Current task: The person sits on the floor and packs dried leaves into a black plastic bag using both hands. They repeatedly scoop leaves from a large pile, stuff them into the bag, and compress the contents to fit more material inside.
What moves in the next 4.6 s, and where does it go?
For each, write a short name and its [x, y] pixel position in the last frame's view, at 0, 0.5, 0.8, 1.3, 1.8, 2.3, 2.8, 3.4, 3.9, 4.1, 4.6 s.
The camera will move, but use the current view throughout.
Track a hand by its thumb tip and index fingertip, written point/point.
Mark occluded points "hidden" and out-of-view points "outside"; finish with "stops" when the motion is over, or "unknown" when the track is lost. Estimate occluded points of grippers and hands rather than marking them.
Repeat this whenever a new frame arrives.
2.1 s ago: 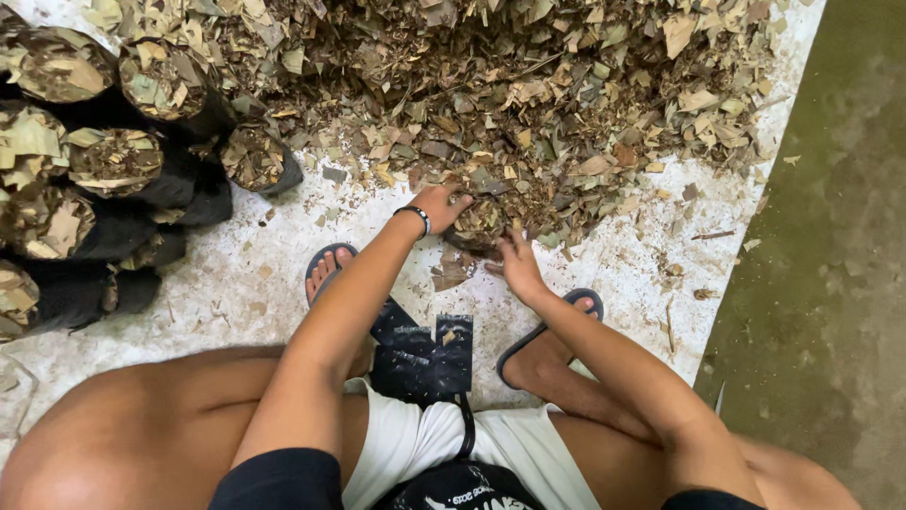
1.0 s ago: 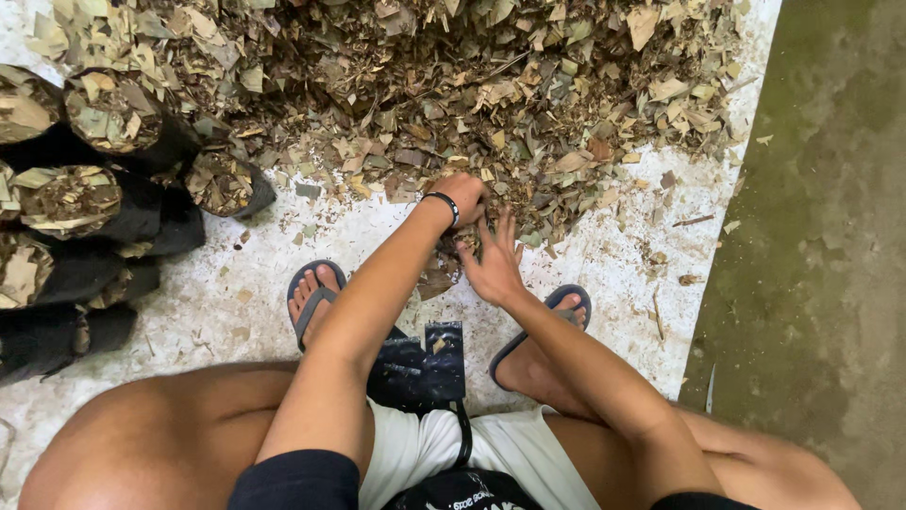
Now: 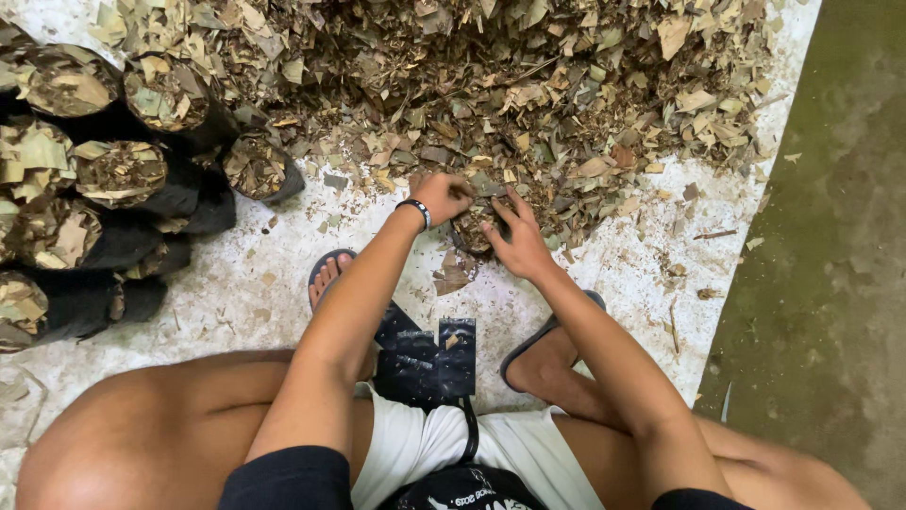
left hand: [467, 204]/[467, 198] [476, 197]/[477, 194] [472, 191]/[469, 190] [454, 221]/[443, 217] [462, 213]/[459, 212] [485, 239]/[492, 206] [491, 241]/[496, 226] [496, 237]/[503, 217] [480, 250]/[495, 202] [474, 247]/[490, 203] [476, 250]/[479, 190]
right hand: [486, 228]/[496, 202] [472, 232]/[481, 211] [481, 224]/[480, 210] [466, 249]/[464, 217] [465, 248]/[470, 219] [504, 231]/[507, 240] [502, 244]/[499, 256] [497, 245]/[493, 261] [493, 249]/[488, 262] [494, 248]/[490, 263] [492, 249]/[483, 267]

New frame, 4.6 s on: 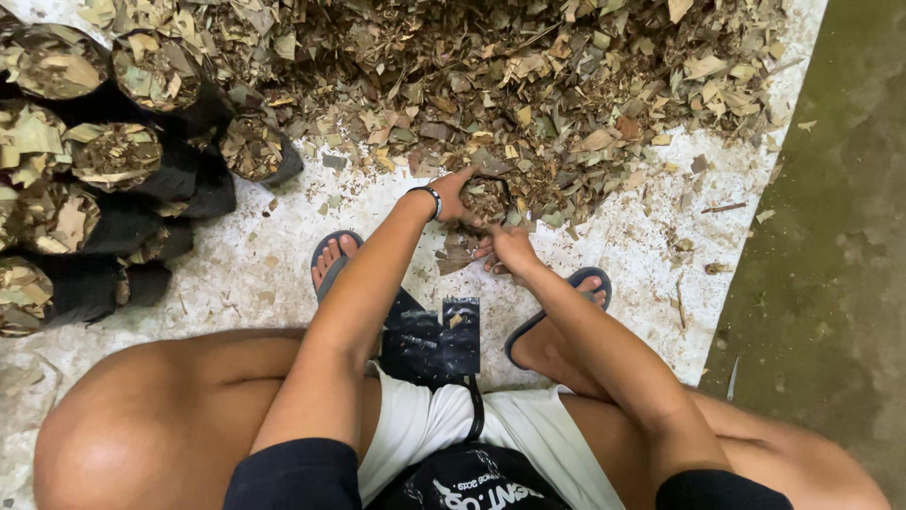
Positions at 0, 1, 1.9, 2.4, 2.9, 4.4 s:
black plastic bag filled with leaves: [486, 201] [487, 206] [492, 206] [484, 207] [480, 212] [464, 194]
left hand: [475, 227]/[478, 164] [485, 226]/[484, 178] [495, 206]/[494, 172] [476, 180]/[460, 149] [464, 200]/[454, 196] [441, 227]/[457, 161]
right hand: [491, 225]/[483, 244] [504, 222]/[506, 232] [502, 221]/[502, 218] [515, 206]/[509, 184] [476, 250]/[468, 208] [507, 186]/[517, 160]

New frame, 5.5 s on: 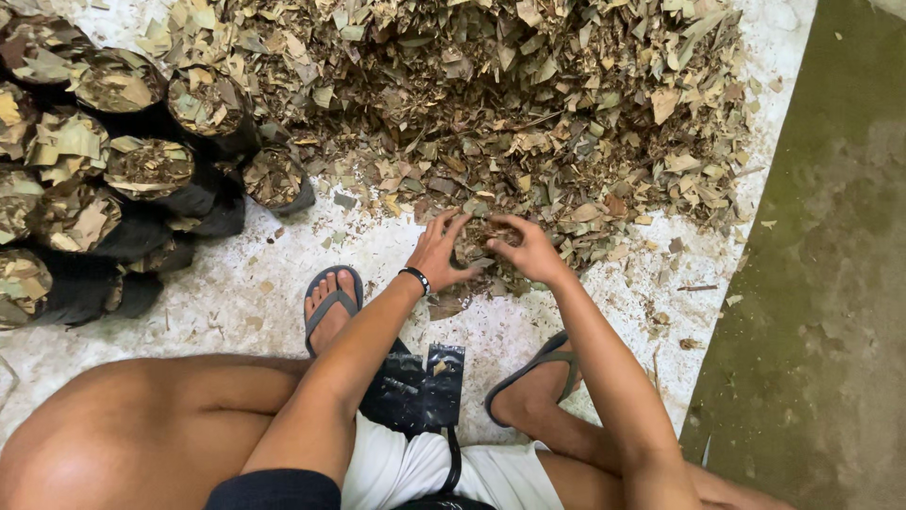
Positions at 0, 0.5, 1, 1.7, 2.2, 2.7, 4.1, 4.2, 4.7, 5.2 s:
black plastic bag filled with leaves: [478, 246] [483, 245] [484, 245] [486, 252] [485, 257] [484, 255] [472, 249] [480, 250] [483, 268] [483, 267]
left hand: [476, 275]/[468, 213] [472, 255]/[476, 218] [473, 251]/[481, 227] [482, 263]/[495, 238] [480, 256]/[485, 252] [484, 258]/[497, 243] [456, 220]/[455, 209] [466, 245]/[471, 234] [478, 268]/[475, 257] [484, 261]/[490, 251]
right hand: [490, 246]/[491, 222] [496, 256]/[499, 227] [492, 246]/[495, 234] [497, 253]/[503, 240] [500, 253]/[496, 255] [514, 250]/[506, 249] [489, 247]/[474, 236] [504, 237]/[502, 225] [500, 256]/[492, 266] [495, 267]/[498, 277]

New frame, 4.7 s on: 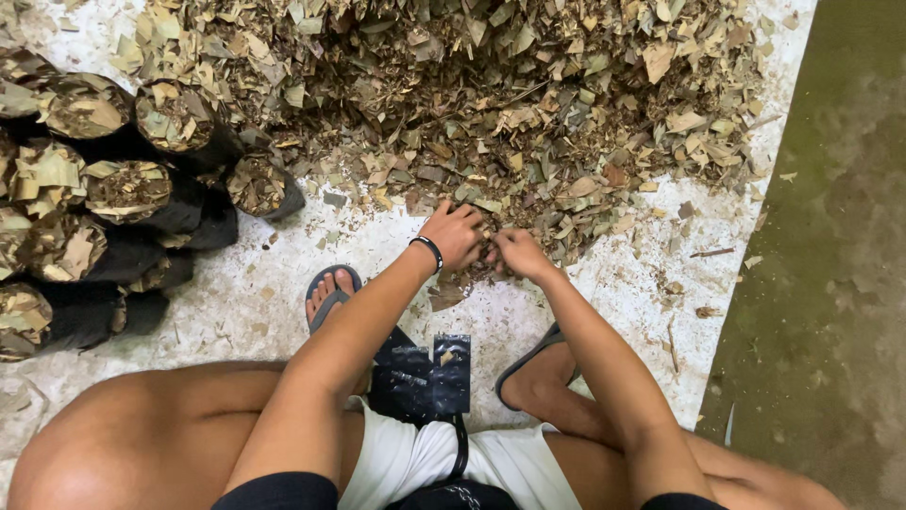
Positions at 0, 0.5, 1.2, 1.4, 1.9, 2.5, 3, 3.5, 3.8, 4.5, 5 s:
black plastic bag filled with leaves: [480, 249] [480, 249] [479, 244] [470, 233] [459, 239] [459, 236] [456, 227] [431, 218] [336, 198] [205, 253] [193, 233]
left hand: [473, 250]/[470, 239] [479, 243]/[485, 232] [478, 249]/[480, 241] [446, 210]/[450, 188] [442, 229]/[430, 233] [437, 224]/[434, 224] [442, 259]/[422, 205] [440, 249]/[398, 205] [359, 224]/[296, 195] [234, 247]/[173, 267] [229, 238]/[155, 252]
right hand: [496, 236]/[490, 247] [494, 248]/[497, 258] [498, 245]/[497, 256] [504, 225]/[499, 216] [451, 269]/[446, 232] [452, 274]/[448, 231] [474, 217]/[472, 192] [507, 209]/[507, 198] [492, 206]/[494, 192] [369, 241]/[362, 223] [283, 216]/[276, 177]

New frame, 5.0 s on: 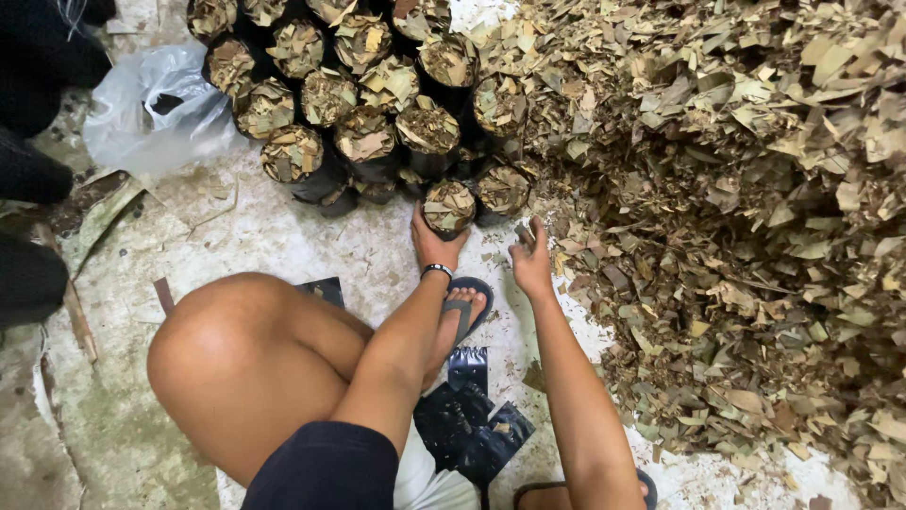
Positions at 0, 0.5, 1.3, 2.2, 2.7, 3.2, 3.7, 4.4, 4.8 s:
black plastic bag filled with leaves: [449, 210] [438, 212] [442, 208] [443, 212] [446, 223] [473, 236] stops
empty black plastic bag: [467, 375] [467, 375] [467, 375] [467, 375] [467, 375] [478, 395] [659, 340] [711, 340] [682, 329]
left hand: [466, 233]/[418, 203] [462, 234]/[402, 219] [462, 260]/[426, 246] [467, 231]/[421, 209] [464, 249]/[408, 223] [504, 297]/[495, 272] [634, 363]/[635, 359] [710, 359]/[682, 353] [699, 372]/[685, 362]
right hand: [511, 248]/[530, 218] [509, 213]/[516, 191] [476, 147]/[504, 95] [515, 186]/[559, 134] [492, 366]/[487, 344] [496, 381]/[496, 371] [715, 355]/[725, 355] [717, 392]/[734, 381] [715, 384]/[715, 382]

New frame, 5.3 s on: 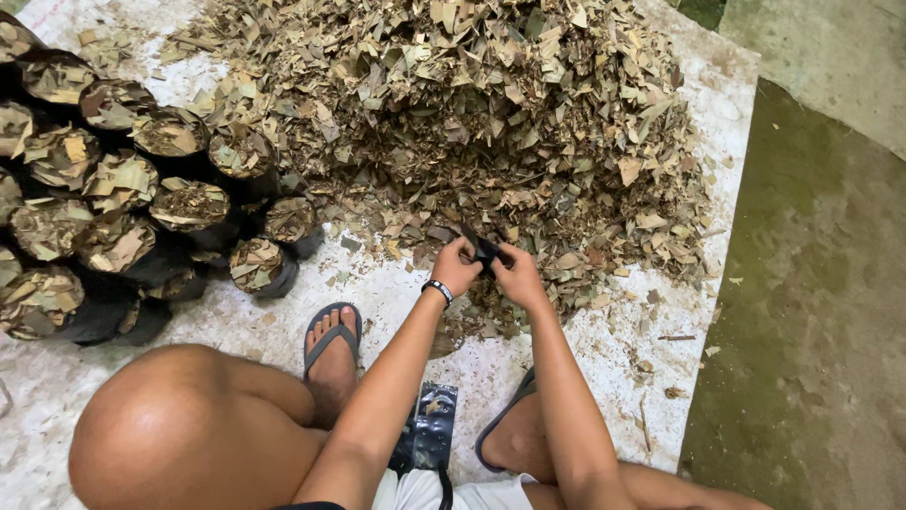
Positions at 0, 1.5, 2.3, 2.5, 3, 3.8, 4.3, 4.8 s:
empty black plastic bag: [486, 252] [483, 266] [477, 270] [477, 266] [467, 263] [469, 265] [470, 280] [466, 278]
left hand: [478, 262]/[469, 256] [462, 271]/[472, 255] [454, 269]/[454, 260] [447, 270]/[449, 258] [434, 262]/[439, 251] [441, 264]/[441, 255] [446, 275]/[445, 262] [440, 272]/[440, 264]
right hand: [492, 262]/[492, 254] [493, 275]/[490, 260] [497, 278]/[498, 263] [508, 274]/[507, 265] [499, 273]/[500, 266] [482, 279]/[492, 265] [493, 283]/[493, 266] [489, 284]/[493, 265]

